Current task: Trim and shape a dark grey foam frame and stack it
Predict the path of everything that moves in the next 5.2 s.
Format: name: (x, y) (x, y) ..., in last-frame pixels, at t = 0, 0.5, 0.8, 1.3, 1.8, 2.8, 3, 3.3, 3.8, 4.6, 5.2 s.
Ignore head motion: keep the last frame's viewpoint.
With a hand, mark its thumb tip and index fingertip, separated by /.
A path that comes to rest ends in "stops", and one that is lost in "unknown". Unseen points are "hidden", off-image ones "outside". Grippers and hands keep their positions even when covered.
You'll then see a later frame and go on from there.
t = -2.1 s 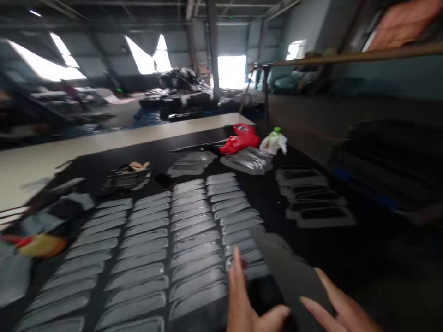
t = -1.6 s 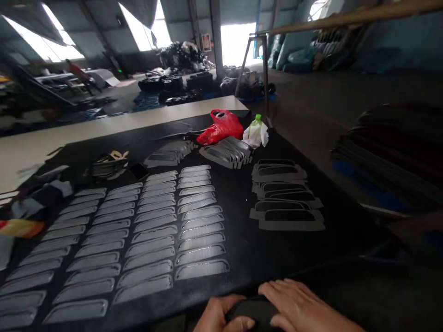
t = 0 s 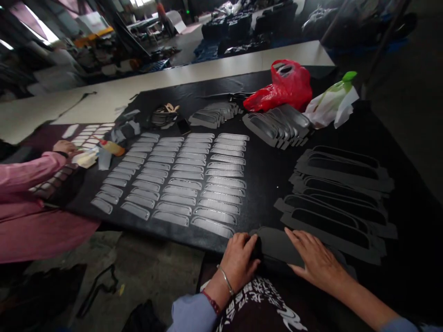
curved black and grey strip: (213, 228) (213, 228) (213, 228) (213, 228) (215, 246) (207, 241) (185, 253) (162, 258) (195, 231) (261, 244) (283, 248)
left hand: (255, 263)/(258, 236) (215, 259)/(219, 254) (208, 258)/(214, 253) (207, 259)/(213, 256) (215, 261)/(219, 261) (206, 244)/(214, 244) (178, 253)/(191, 255) (153, 262)/(169, 259) (193, 254)/(199, 248) (234, 248)/(239, 236) (257, 256)/(261, 242)
right hand: (295, 257)/(287, 230) (235, 247)/(235, 234) (232, 240)/(232, 231) (232, 239)/(229, 232) (234, 262)/(236, 258) (220, 231)/(220, 231) (219, 228)/(220, 229) (218, 225)/(218, 229) (279, 261)/(274, 230) (289, 269)/(285, 257) (298, 260)/(295, 245)

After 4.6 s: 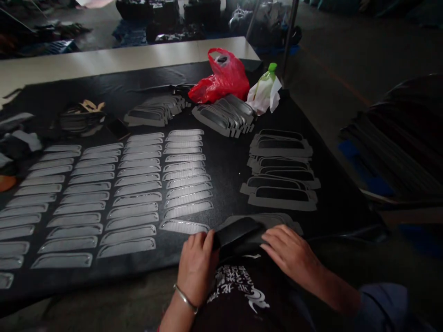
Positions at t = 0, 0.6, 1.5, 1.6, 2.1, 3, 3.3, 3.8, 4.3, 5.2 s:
curved black and grey strip: (237, 231) (255, 227) (250, 225) (249, 224) (248, 225) (254, 226) stops
left hand: (212, 249)/(215, 234) (235, 246)/(235, 231) (234, 236)/(234, 221) (234, 236)/(234, 221) (233, 236)/(233, 221) (233, 235)/(232, 224) (234, 235)/(232, 224) (231, 237)/(231, 225) (232, 237)/(231, 225) (233, 224)/(227, 222)
right hand: (263, 244)/(258, 236) (268, 232)/(263, 221) (257, 229)/(252, 219) (256, 229)/(251, 218) (256, 231)/(251, 218) (282, 227)/(285, 234) (282, 226)/(284, 232) (282, 227)/(284, 233) (283, 229)/(283, 233) (282, 228)/(282, 227)

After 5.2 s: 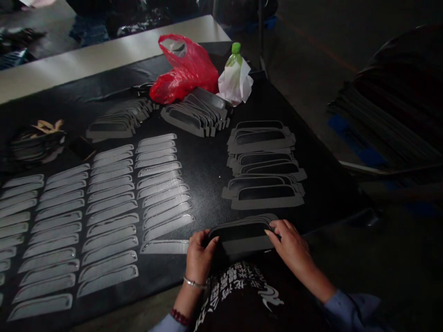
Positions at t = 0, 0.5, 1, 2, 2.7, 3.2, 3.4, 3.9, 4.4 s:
dark grey foam frame piece: (242, 239) (241, 240) (239, 239) (236, 215) (215, 172) stops
curved black and grey strip: (242, 231) (240, 233) (240, 234) (233, 206) (205, 166) stops
left hand: (215, 236)/(211, 233) (217, 238)/(214, 236) (221, 240)/(216, 241) (211, 210)/(206, 211) (199, 176)/(197, 177) (209, 185)/(205, 172) (214, 185)/(206, 173) (212, 185)/(206, 173) (205, 188)/(206, 172)
right hand: (269, 230)/(269, 229) (269, 230)/(269, 227) (264, 232)/(260, 224) (250, 199)/(253, 202) (213, 150)/(209, 146) (215, 170)/(210, 156) stops

